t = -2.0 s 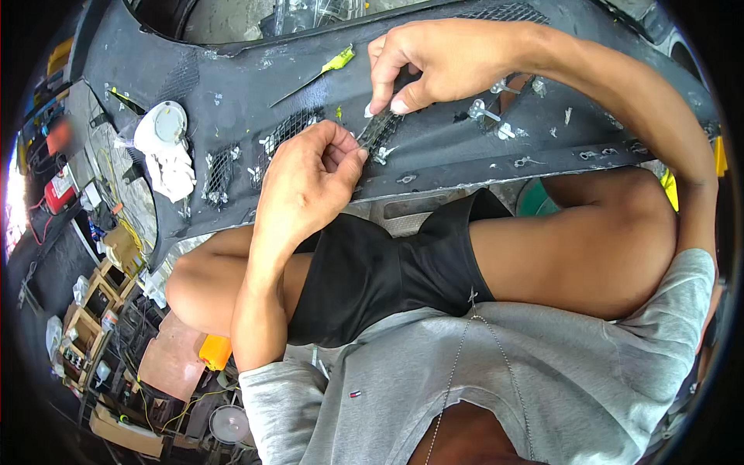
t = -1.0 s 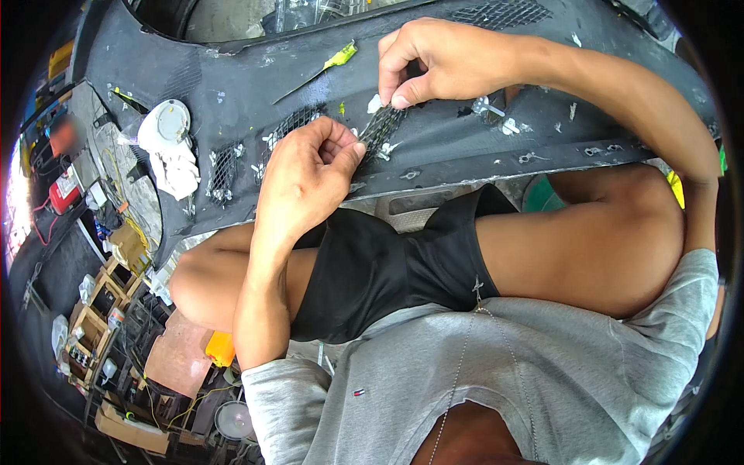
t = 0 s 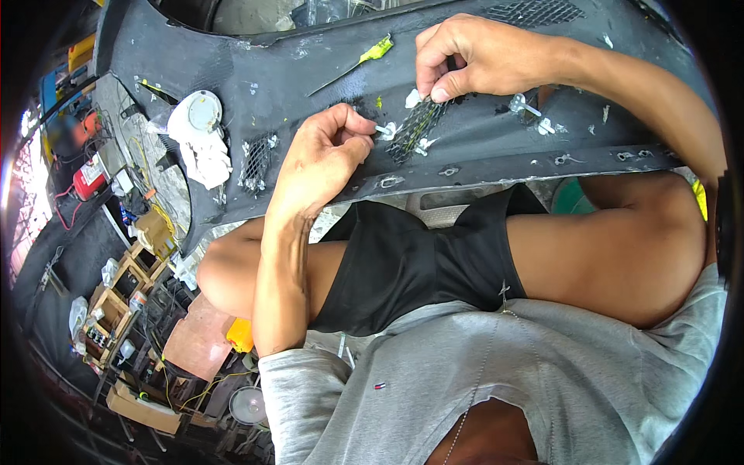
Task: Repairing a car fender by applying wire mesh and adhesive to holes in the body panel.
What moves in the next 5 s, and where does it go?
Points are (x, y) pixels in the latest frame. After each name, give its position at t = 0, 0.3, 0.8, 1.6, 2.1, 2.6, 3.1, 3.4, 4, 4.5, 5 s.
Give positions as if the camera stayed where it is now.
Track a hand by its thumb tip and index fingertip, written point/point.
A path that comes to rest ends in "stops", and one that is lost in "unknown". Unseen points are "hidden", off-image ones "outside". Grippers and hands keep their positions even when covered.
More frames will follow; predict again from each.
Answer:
black wire mesh strip: (416, 126) (415, 129) (418, 126) (418, 124) (417, 125) (419, 124) (420, 125) (422, 119) (423, 124) (434, 108) (433, 111)
left hand: (365, 140)/(374, 134) (376, 145)/(384, 143) (379, 156)/(390, 143) (399, 158)/(391, 152) (397, 158)/(390, 152) (396, 154)/(392, 150) (396, 150)/(383, 139) (403, 146)/(382, 146) (405, 138)/(410, 106) (416, 126)/(406, 115) (417, 129)/(397, 122)

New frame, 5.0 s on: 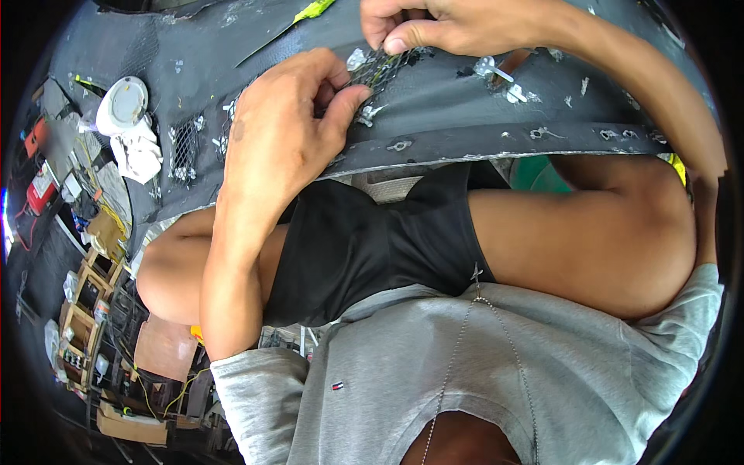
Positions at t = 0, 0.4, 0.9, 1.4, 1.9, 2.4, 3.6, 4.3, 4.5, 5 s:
black wire mesh strip: (379, 72) (374, 72) (374, 72) (370, 73) (367, 73) (372, 76) (368, 77) (365, 72) (377, 63) (362, 70)
left hand: (358, 94)/(334, 87) (354, 93)/(327, 90) (359, 96)/(333, 88) (358, 96)/(330, 88) (354, 94)/(323, 95) (357, 98)/(338, 87) (350, 91)/(327, 93) (364, 88)/(322, 86) (365, 78)/(324, 87) (363, 78)/(319, 83)
right hand: (399, 48)/(391, 40) (398, 49)/(392, 40) (404, 53)/(374, 50) (404, 63)/(374, 53) (391, 56)/(378, 40) (400, 58)/(377, 53) (395, 64)/(367, 54) (397, 39)/(384, 30) (403, 40)/(389, 28) (389, 66)/(369, 47)

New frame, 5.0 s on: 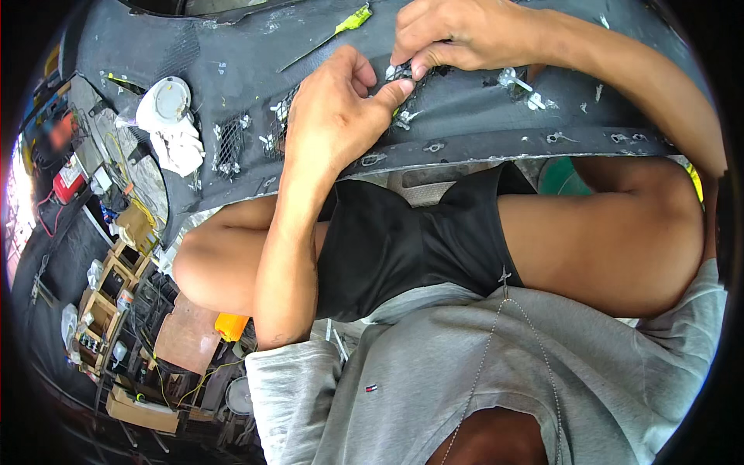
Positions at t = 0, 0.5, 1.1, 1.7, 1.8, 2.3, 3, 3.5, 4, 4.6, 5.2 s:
black wire mesh strip: (403, 79) (409, 87) (413, 89) (411, 94) (407, 95) (409, 94) (406, 98) (420, 89) (433, 78) (400, 105) (395, 109)
left hand: (404, 87)/(363, 89) (399, 74)/(370, 92) (396, 81)/(375, 90) (400, 71)/(378, 85) (402, 63)/(377, 83) (414, 65)/(375, 79) (414, 66)/(369, 81) (422, 144)/(374, 117) (376, 147)/(374, 141) (394, 119)/(346, 134) (386, 122)/(345, 119)
right hand: (427, 76)/(410, 59) (438, 43)/(412, 35) (461, 76)/(437, 51) (446, 68)/(431, 49) (445, 68)/(431, 50) (446, 65)/(432, 52) (434, 76)/(435, 54) (423, 56)/(448, 46) (427, 57)/(448, 47) (399, 89)/(381, 65) (394, 103)/(386, 71)

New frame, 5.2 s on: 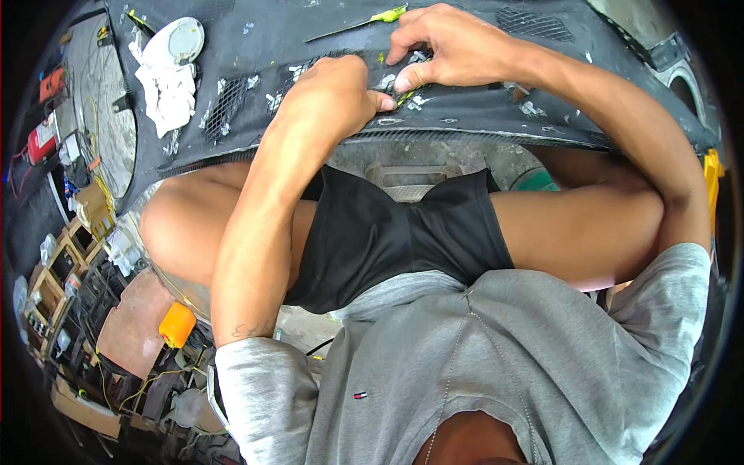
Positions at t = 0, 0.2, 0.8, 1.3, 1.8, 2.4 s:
black wire mesh strip: (402, 94) (404, 90) (411, 81) (411, 78) (399, 87) (415, 77)
left hand: (390, 105)/(350, 99) (390, 99)/(348, 97) (398, 94)/(353, 93) (392, 106)/(348, 108) (392, 105)/(350, 111) (386, 85)/(339, 97)
right hand: (407, 85)/(402, 59) (399, 82)/(397, 54) (386, 76)/(388, 58) (380, 77)/(382, 63) (426, 97)/(377, 58) outside

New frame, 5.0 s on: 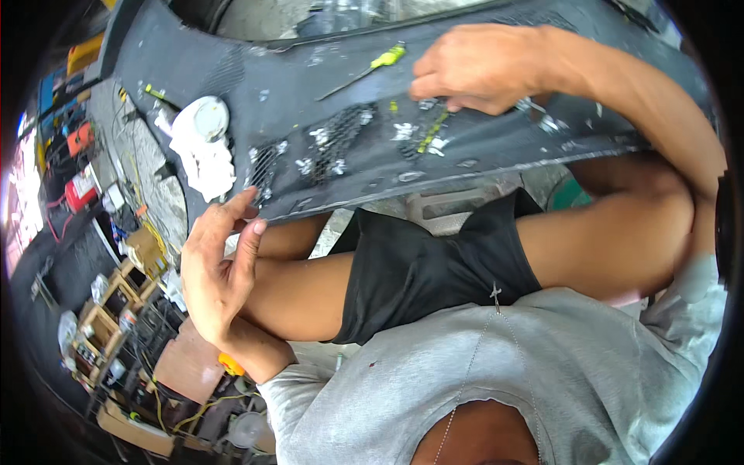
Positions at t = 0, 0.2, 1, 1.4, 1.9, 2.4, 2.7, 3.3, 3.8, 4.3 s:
left hand: (253, 220)/(249, 190) (229, 246)/(227, 210) (232, 273)/(225, 263) (238, 256)/(241, 235) (247, 254)/(244, 229) (252, 256)/(242, 228) (257, 257)/(245, 228) (258, 256)/(248, 227) (396, 139)/(385, 115) (397, 133)/(375, 131)
right hand: (462, 109)/(422, 96) (459, 91)/(432, 84) (646, 89)/(666, 94) (641, 158)/(642, 138) (641, 166)/(641, 143) (634, 157)/(634, 134) (637, 155)/(633, 131) (638, 155)/(633, 131) (448, 108)/(431, 98) (432, 108)/(421, 93)

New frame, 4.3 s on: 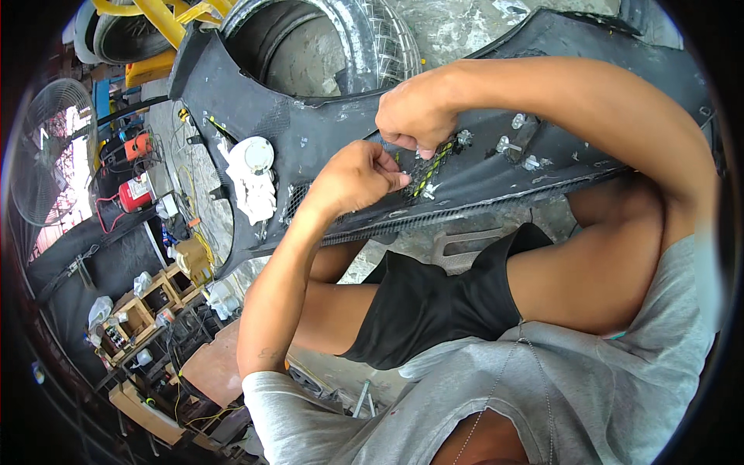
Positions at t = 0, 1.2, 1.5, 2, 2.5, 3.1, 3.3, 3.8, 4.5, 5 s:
left hand: (405, 178)/(389, 176) (411, 182)/(395, 183) (410, 180)/(395, 182) (407, 180)/(389, 179) (409, 178)/(396, 175) (414, 194)/(389, 185) (413, 194)/(393, 185) (414, 187)/(391, 182) (419, 194)/(392, 188) (409, 189)/(399, 189)
right hand: (433, 156)/(423, 144) (434, 158)/(425, 142) (435, 158)/(426, 142) (437, 152)/(421, 142) (445, 146)/(426, 144) (454, 148)/(431, 132) (454, 148)/(435, 133) (457, 149)/(437, 131) (436, 130)/(430, 131) (461, 141)/(440, 127)

